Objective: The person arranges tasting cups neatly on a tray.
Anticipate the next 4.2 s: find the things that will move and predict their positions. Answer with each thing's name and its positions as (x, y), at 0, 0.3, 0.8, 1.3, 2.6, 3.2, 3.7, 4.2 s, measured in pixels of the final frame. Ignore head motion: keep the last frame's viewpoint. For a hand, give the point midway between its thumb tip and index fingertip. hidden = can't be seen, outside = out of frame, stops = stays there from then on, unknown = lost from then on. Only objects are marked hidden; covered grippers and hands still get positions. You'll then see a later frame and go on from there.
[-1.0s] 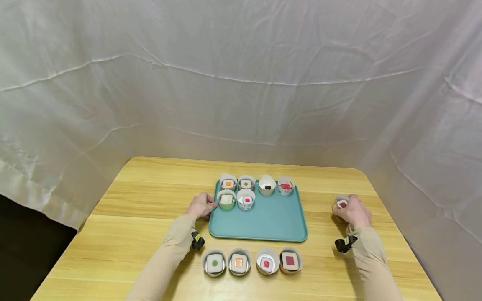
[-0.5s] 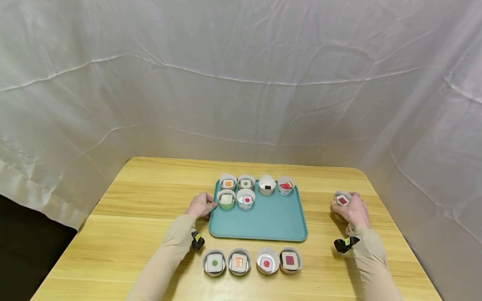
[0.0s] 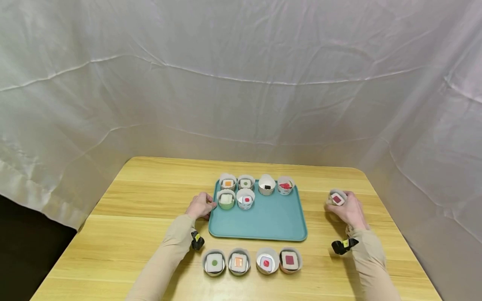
cup with maroon-square sushi: (337, 199) (331, 199) (313, 200) (297, 201) (276, 201) (271, 201) stops
right hand: (336, 200) (329, 200) (312, 201) (296, 202) (276, 202) (271, 203) stops

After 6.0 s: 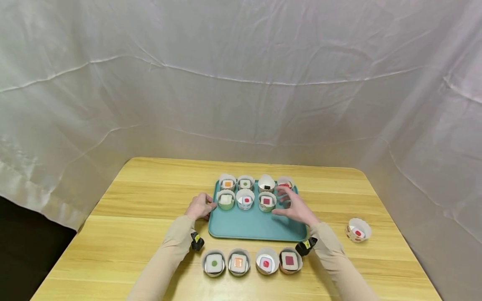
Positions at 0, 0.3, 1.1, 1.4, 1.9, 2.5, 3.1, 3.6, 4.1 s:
cup with red-dot sushi: (358, 230) (358, 230) (358, 230) (358, 230) (358, 230) (358, 230) (358, 228) (357, 227) (345, 218)
right hand: (275, 200) (279, 200) (301, 202) (316, 203) (346, 208) (360, 217) (361, 223) (360, 223) (348, 214)

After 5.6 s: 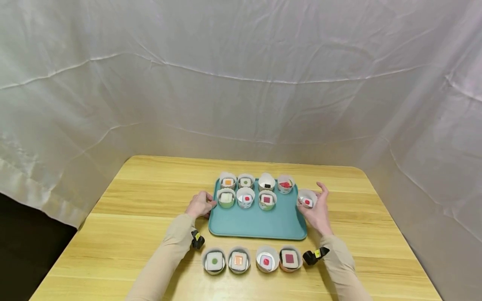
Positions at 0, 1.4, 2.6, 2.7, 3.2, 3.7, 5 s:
cup with red-dot sushi: (307, 201) (293, 200) (291, 200) stops
right hand: (310, 195) (294, 193) (291, 194) (291, 194) (290, 193) (292, 191) (301, 202)

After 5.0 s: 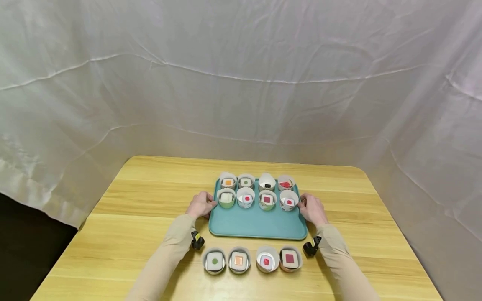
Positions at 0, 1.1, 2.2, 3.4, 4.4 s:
cup with green-dot sushi: (215, 261) (215, 261) (215, 261) (213, 253) (219, 229)
left hand: (216, 202) (211, 229) (219, 264) (218, 256) (225, 230)

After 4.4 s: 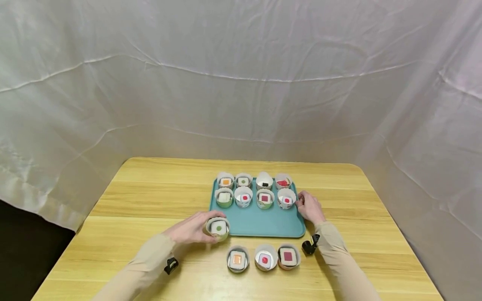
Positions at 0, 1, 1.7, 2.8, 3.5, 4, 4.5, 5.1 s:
cup with green-dot sushi: (218, 229) (221, 219) (222, 218) stops
left hand: (223, 229) (226, 219) (226, 217) (227, 214) (227, 220) (228, 228) (233, 246) (239, 257)

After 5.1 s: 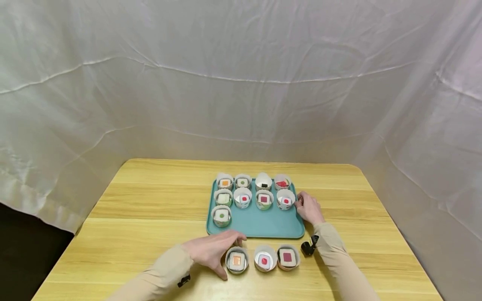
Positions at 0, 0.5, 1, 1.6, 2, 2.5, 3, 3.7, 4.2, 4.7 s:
cup with orange-square sushi: (236, 261) (236, 261) (236, 261) (237, 261) (237, 257) (237, 249) (239, 237) (241, 222) (242, 216) hidden
left hand: (239, 258) (242, 262) (242, 264) (242, 263) (242, 260) (242, 252) (244, 238) (247, 222) (249, 215) unknown

